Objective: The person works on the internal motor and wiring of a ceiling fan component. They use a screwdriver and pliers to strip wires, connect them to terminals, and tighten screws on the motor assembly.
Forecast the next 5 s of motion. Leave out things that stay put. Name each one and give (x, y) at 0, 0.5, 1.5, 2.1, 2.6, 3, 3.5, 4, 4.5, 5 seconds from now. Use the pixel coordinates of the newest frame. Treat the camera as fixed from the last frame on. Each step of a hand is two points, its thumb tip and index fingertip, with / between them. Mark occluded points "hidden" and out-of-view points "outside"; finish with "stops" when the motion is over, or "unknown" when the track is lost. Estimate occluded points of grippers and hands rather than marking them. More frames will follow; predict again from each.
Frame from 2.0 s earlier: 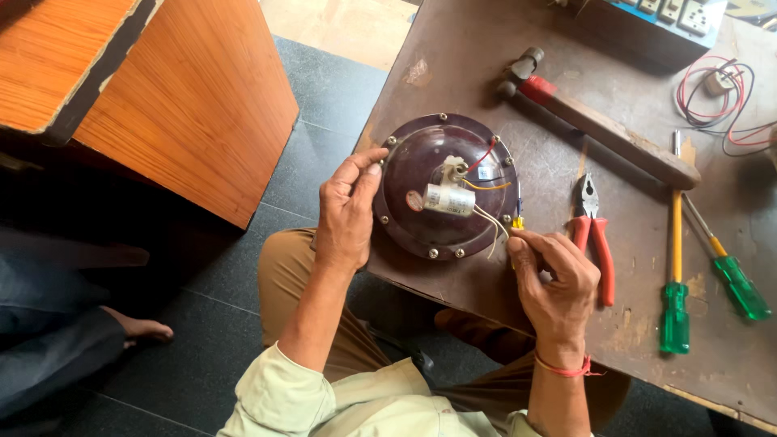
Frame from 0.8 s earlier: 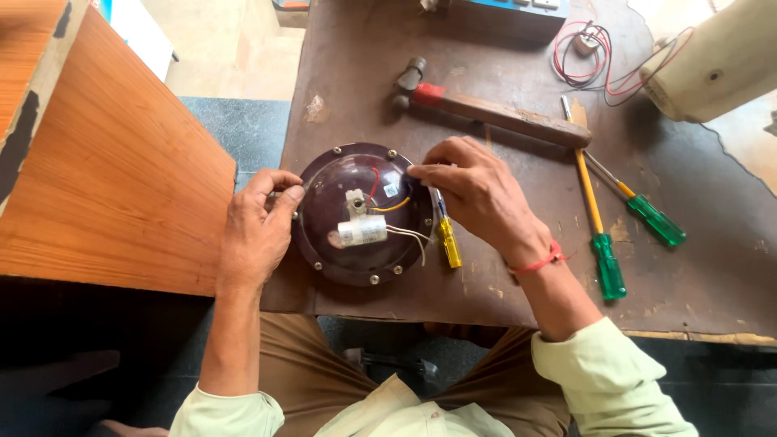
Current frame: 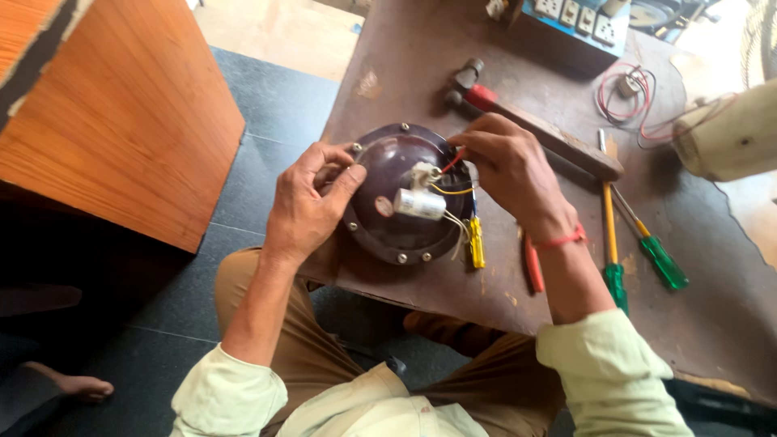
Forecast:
small yellow screwdriver: (475, 231) (475, 231) (475, 231) (475, 231) (475, 231) (475, 231) (480, 239) (497, 235) stops
left hand: (359, 170)/(351, 162) (351, 167)/(345, 164) (341, 166)/(336, 146) (337, 170)/(334, 150) (342, 166)/(339, 149) (338, 156)/(335, 148) (343, 175)/(327, 142) (403, 214)/(402, 168) (433, 218)/(435, 196) (413, 213)/(415, 202)
right hand: (463, 153)/(453, 140) (469, 148)/(460, 137) (437, 254)/(440, 243) (420, 266)/(401, 249) (396, 260)/(413, 246) (490, 236)/(496, 226) (484, 252)/(499, 231) (463, 255)/(471, 241) (409, 277)/(422, 257) (454, 274)/(462, 259)

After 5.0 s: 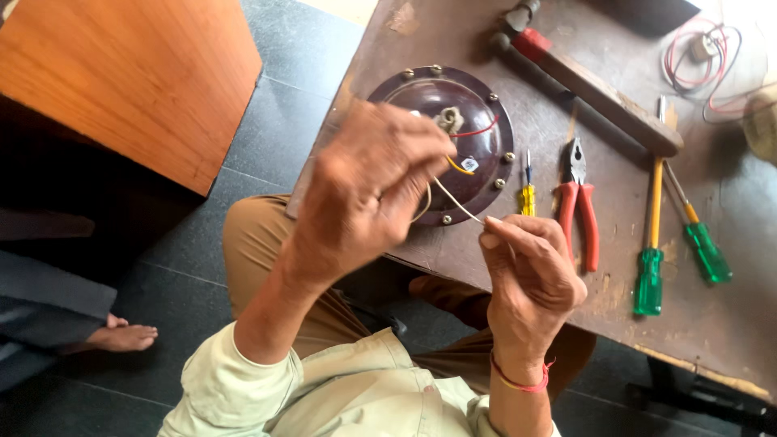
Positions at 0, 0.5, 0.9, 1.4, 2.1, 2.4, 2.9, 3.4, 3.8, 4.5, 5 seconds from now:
round maroon fan motor with capacitor and wires: (437, 146) (420, 156) (406, 165) (391, 160) (403, 159) (410, 153) (419, 150) (442, 159) (456, 157) (453, 168) (455, 160)
left hand: (446, 164)/(451, 152) (447, 242)/(468, 225) (455, 235)/(453, 224) (449, 229)/(447, 213) (448, 182)/(444, 165) (455, 178)/(461, 155) (465, 181)/(472, 156) (489, 173)/(485, 164) (492, 189)/(504, 159) (484, 182)/(491, 162) (492, 184)/(494, 164)
right hand: (481, 239)/(493, 223) (480, 240)/(497, 236) (491, 222)/(506, 207) (486, 208)/(499, 199) (489, 160)/(497, 129) (485, 166)/(498, 138) (499, 166)/(493, 155) (512, 180)/(506, 158) (521, 181)/(519, 163) (520, 180)/(509, 165) (513, 182)/(505, 170)

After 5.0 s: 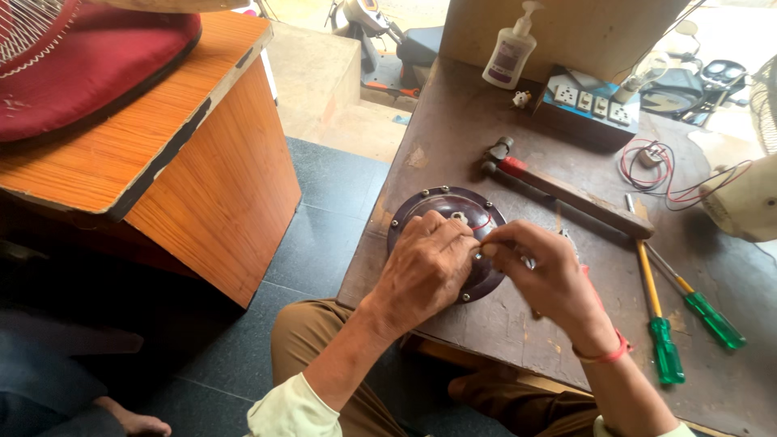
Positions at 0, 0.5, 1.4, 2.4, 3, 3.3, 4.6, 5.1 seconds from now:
left hand: (477, 254)/(476, 240) (467, 251)/(471, 236) (471, 245)/(473, 230) (471, 244)/(474, 231) (436, 273)/(462, 262) (419, 296)/(422, 296) (473, 280)/(486, 266) (465, 268)/(484, 248)
right hand: (493, 253)/(487, 246) (484, 258)/(480, 241) (487, 228)/(493, 258) (483, 234)/(488, 237) (485, 263)/(491, 244) (489, 258)/(484, 249) (480, 264)/(495, 256) (492, 264)/(506, 260)

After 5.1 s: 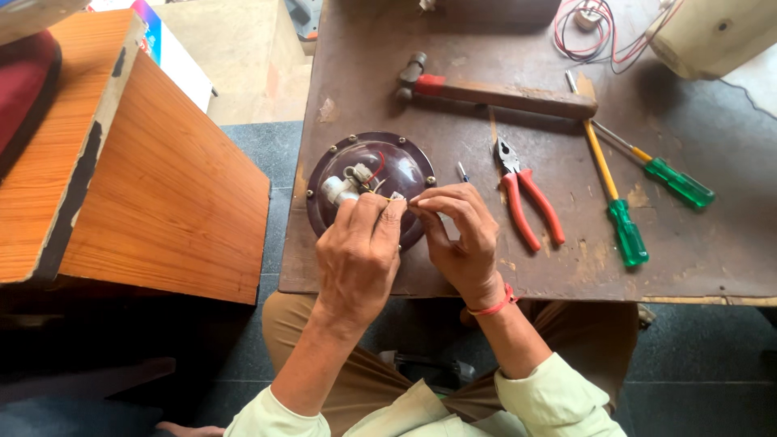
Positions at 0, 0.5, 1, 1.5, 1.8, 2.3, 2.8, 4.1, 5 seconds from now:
round maroon fan motor with capacitor and wires: (371, 193) (373, 194) (370, 194) (368, 203) (369, 203) (362, 200) (371, 196) (358, 203) (361, 191)
left hand: (391, 221)/(399, 195) (389, 217)/(396, 198) (391, 221)/(394, 201) (400, 217)/(401, 214) (402, 211)/(402, 209) (404, 218)/(403, 206) (406, 221)/(408, 212) (396, 219)/(394, 211) (381, 220)/(388, 195)
right hand: (418, 208)/(423, 201) (422, 213)/(411, 201) (429, 212)/(419, 202) (431, 212)/(426, 206) (432, 207)/(423, 202) (426, 210)/(424, 199) (437, 206)/(430, 196) (422, 214)/(417, 205) (409, 215)/(400, 201)

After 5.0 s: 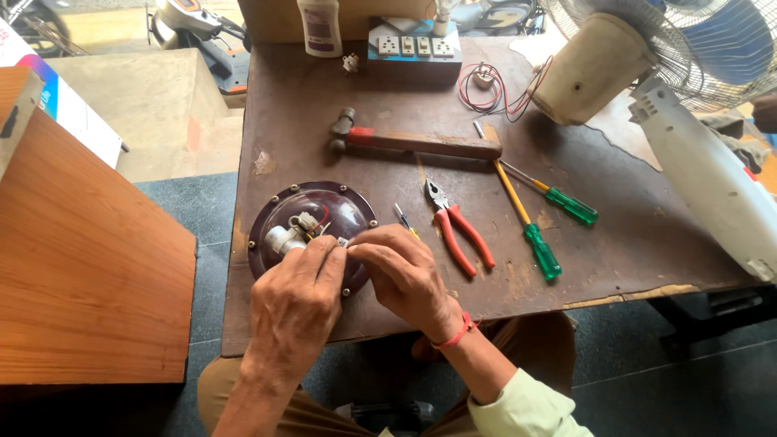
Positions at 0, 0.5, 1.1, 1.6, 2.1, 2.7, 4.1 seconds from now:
left hand: (334, 267)/(340, 241) (336, 266)/(342, 247) (328, 260)/(334, 240) (316, 278)/(326, 248) (307, 262)/(316, 244) (304, 262)/(318, 244) (316, 262)/(325, 243)
right hand: (362, 260)/(354, 246) (355, 251)/(354, 242) (361, 249)/(345, 236) (351, 259)/(339, 251) (343, 242)/(343, 236) (340, 259)/(340, 250) (337, 246)/(350, 247)

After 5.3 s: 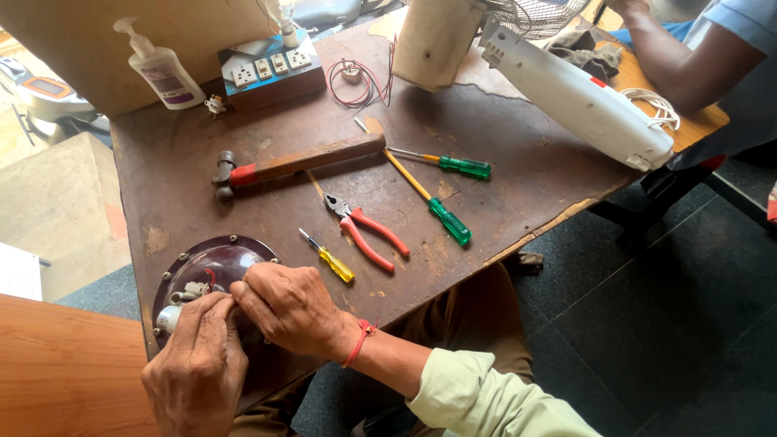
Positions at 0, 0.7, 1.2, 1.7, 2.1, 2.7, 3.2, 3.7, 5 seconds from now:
round maroon fan motor with capacitor and wires: (218, 297) (214, 303) (212, 318) (212, 318) (206, 318) (217, 312) (209, 316) (205, 312) (184, 322)
left hand: (228, 321)/(227, 293) (229, 321)/(228, 297) (217, 367)/(210, 348) (174, 332)/(158, 329) (201, 298)/(181, 289) (218, 278)/(203, 271) (191, 306)/(189, 282) (187, 305)/(185, 287) (203, 412)/(190, 406)
right hand: (234, 296)/(250, 298) (247, 299)/(247, 293) (293, 260)/(283, 269) (309, 271)/(307, 278) (312, 270)/(310, 278) (308, 273)/(305, 282) (316, 266)/(309, 278) (402, 262)/(398, 276) (436, 173)/(439, 163)

